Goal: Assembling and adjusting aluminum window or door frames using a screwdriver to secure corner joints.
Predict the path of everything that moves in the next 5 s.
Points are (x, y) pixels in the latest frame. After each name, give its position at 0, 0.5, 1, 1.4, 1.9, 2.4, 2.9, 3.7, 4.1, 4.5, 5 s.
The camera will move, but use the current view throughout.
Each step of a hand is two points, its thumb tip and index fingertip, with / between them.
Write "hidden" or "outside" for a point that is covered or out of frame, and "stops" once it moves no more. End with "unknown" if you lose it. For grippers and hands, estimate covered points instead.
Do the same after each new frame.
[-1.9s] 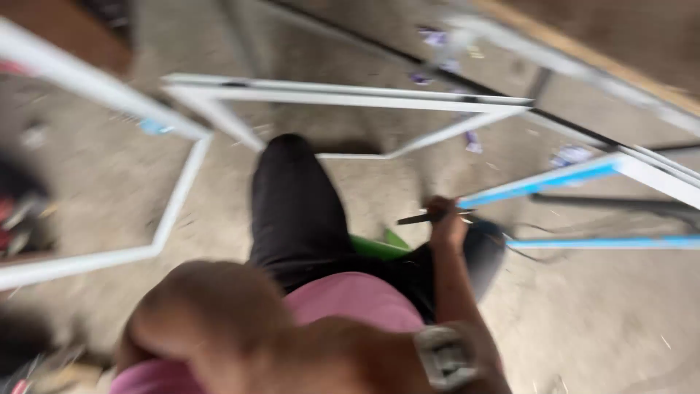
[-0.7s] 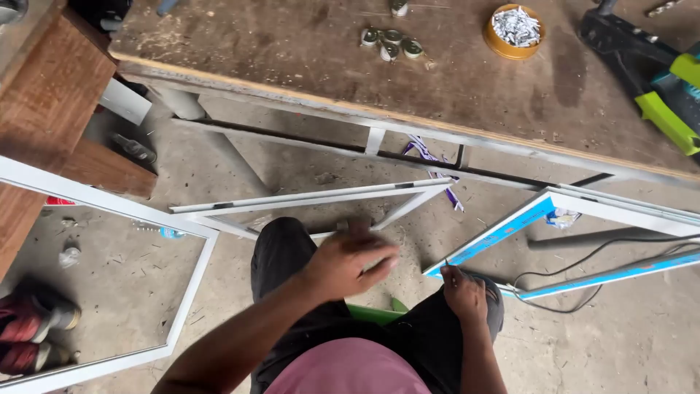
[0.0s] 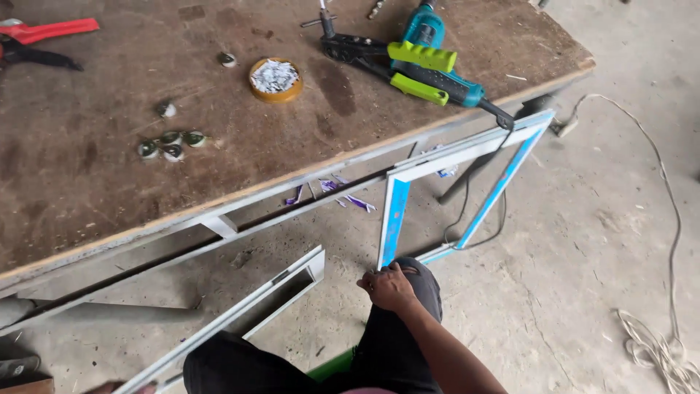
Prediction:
white aluminum window frame: (222, 298) (232, 296) (205, 304) (218, 306) (228, 315) (221, 318) (217, 319) (219, 313) (222, 293) stops
flat metal hand file: (371, 285) (393, 270) (380, 277) (370, 308) (381, 305) (389, 305) (385, 306) (384, 306) (390, 305) (397, 303) (411, 300)
right hand: (360, 282)/(369, 283) (400, 271)/(390, 276) (376, 283)/(375, 279) (368, 313)/(363, 311) (374, 308)/(374, 305) (378, 309)/(377, 305) (375, 310)/(375, 304) (374, 310)/(375, 305) (448, 307)/(443, 301) (519, 367)/(505, 361) (443, 307)/(430, 297)

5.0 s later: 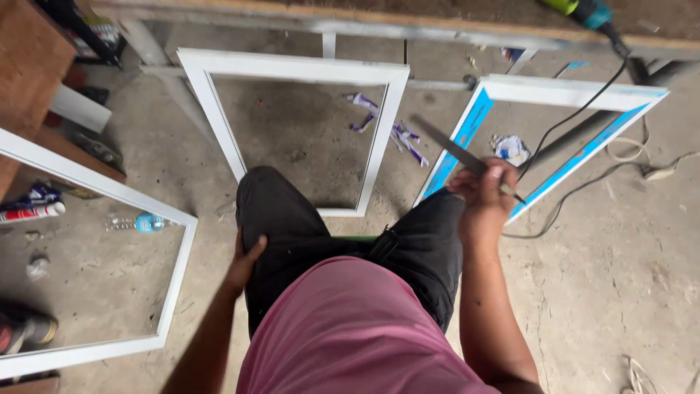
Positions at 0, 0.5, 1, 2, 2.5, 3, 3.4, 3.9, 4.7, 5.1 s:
white aluminum window frame: (297, 129) (292, 123) (290, 129) (286, 152) (288, 174) (303, 172) (294, 179) (294, 181) (289, 183) (291, 188)
flat metal hand file: (468, 160) (371, 208) (352, 217) (368, 225) (476, 197) (482, 103) (457, 109) (427, 131) (434, 118) (419, 118)
left hand: (265, 228)/(244, 222) (383, 90)/(386, 68) (384, 92)/(374, 88) (360, 138)/(346, 130) (377, 165)/(358, 171) (365, 169)/(368, 172) (367, 180)/(372, 184) (373, 184)/(372, 184) (370, 188)/(378, 186) (367, 186)/(377, 186)
right hand: (495, 171)/(486, 164) (386, 202)/(381, 210) (354, 207)/(351, 216) (367, 224)/(371, 227) (483, 195)/(481, 198) (530, 101)/(477, 113) (501, 103)/(450, 117) (470, 129)/(423, 138) (468, 113)/(424, 128) (462, 111)/(415, 129)

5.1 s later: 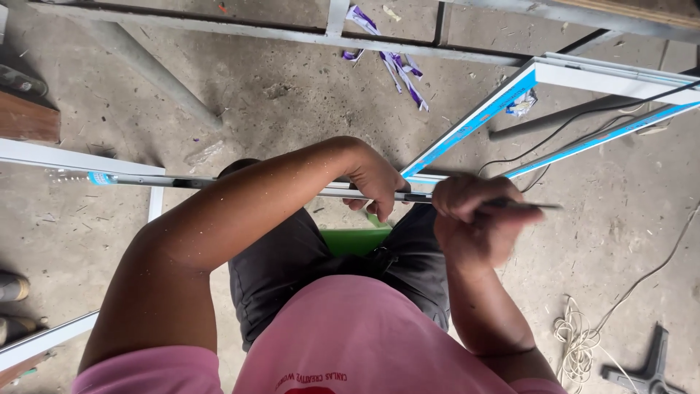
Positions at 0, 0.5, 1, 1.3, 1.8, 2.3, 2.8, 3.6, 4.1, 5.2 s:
white aluminum window frame: (282, 189) (285, 181) (288, 181) (288, 183) (277, 185) (288, 190) (292, 186) (302, 189) (293, 192) (290, 192)
flat metal hand file: (476, 202) (531, 243) (444, 227) (482, 244) (408, 248) (553, 244) (541, 240) (576, 255) (510, 236) (499, 223)
left hand: (380, 218)/(388, 203) (384, 212)/(407, 199) (393, 219)/(406, 203) (393, 220)/(407, 207) (394, 222)/(406, 205) (390, 224)/(404, 209) (390, 221)/(405, 205) (391, 224)/(383, 211) (394, 226)/(394, 201) (393, 229)/(398, 199)
right hand: (543, 223)/(467, 214) (536, 248)/(519, 252) (429, 229)/(426, 237) (454, 236)/(452, 251) (386, 249)/(391, 259) (556, 234)/(549, 164) (546, 237)/(487, 193) (654, 281)/(550, 246) (566, 239)/(477, 231) (512, 200)/(456, 211)

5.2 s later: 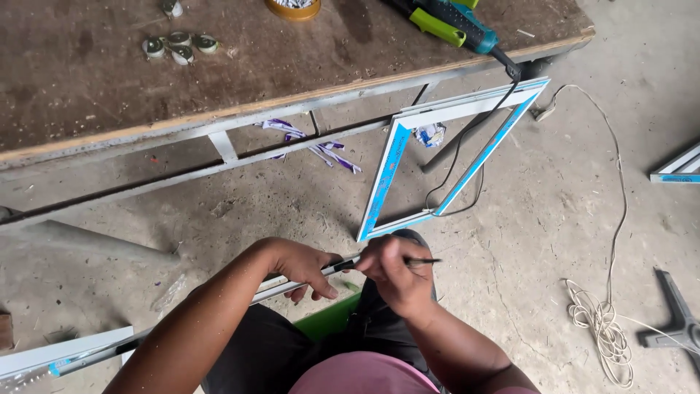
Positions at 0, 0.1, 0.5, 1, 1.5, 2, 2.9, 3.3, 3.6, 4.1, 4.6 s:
white aluminum window frame: (235, 304) (236, 303) (235, 304) (236, 304) (233, 303) (244, 303) (236, 312) (236, 318) (238, 321) (250, 339) (255, 342)
flat metal hand file: (394, 263) (387, 260) (384, 256) (385, 256) (394, 254) (454, 262) (432, 274) (409, 279) (450, 280) (426, 301) (434, 319)
left hand: (337, 299)/(341, 268) (336, 298)/(341, 268) (335, 299)/(342, 270) (336, 299)/(340, 272) (334, 299)/(340, 272) (336, 301)/(341, 281) (336, 306)/(346, 287) (339, 313)/(342, 283) (339, 315)/(352, 290) (344, 332)/(347, 311) (344, 325)/(347, 310)
right hand: (392, 241)/(360, 266) (390, 237)/(360, 262) (386, 234)/(358, 259) (387, 231)/(360, 256) (391, 232)/(363, 255) (439, 236)/(409, 264) (458, 266)/(464, 274) (403, 260)/(396, 286) (420, 283)/(470, 248) (486, 331)/(487, 314) (457, 308)/(429, 334)

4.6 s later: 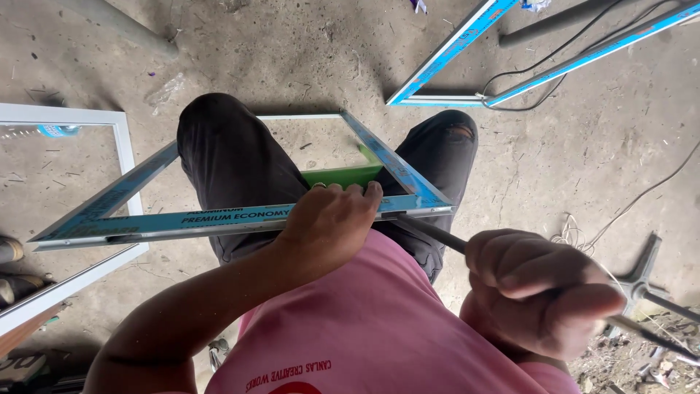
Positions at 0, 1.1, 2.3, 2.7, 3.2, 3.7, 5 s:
white aluminum window frame: (257, 192) (251, 185) (249, 191) (244, 187) (251, 173) (245, 131) (207, 118)
flat metal hand file: (536, 285) (484, 272) (462, 301) (446, 293) (579, 312) (535, 207) outside
left hand: (364, 207)/(371, 191) (361, 191)/(375, 162) (362, 201)/(378, 169) (368, 196)/(374, 174) (373, 188)/(374, 148) (353, 130)/(350, 104) (377, 113)/(367, 89)
right hand: (600, 297)/(509, 291) (530, 282)/(465, 277) (460, 298)/(415, 288) (450, 298)/(420, 297) (673, 377)/(516, 319) (495, 171)/(493, 182) outside

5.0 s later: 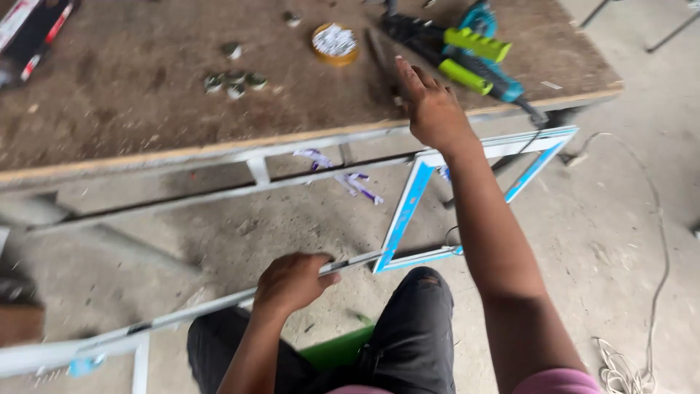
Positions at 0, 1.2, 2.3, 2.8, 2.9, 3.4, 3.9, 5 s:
white aluminum window frame: (224, 304) (266, 285) (234, 301) (231, 306) (232, 310) (225, 318) (235, 298) (242, 315)
left hand: (336, 275)/(329, 263) (334, 266)/(321, 251) (338, 270)/(325, 261) (334, 278)/(330, 264) (336, 283)/(331, 267) (340, 288)/(332, 270) (338, 270)/(329, 258) (338, 279)/(314, 280)
right hand: (408, 105)/(397, 66) (435, 265)/(436, 268) (388, 305)/(398, 284) (408, 273)/(431, 264) (403, 286)/(422, 268) (392, 144)/(389, 105) (425, 169)/(425, 157) (451, 303)/(450, 299)

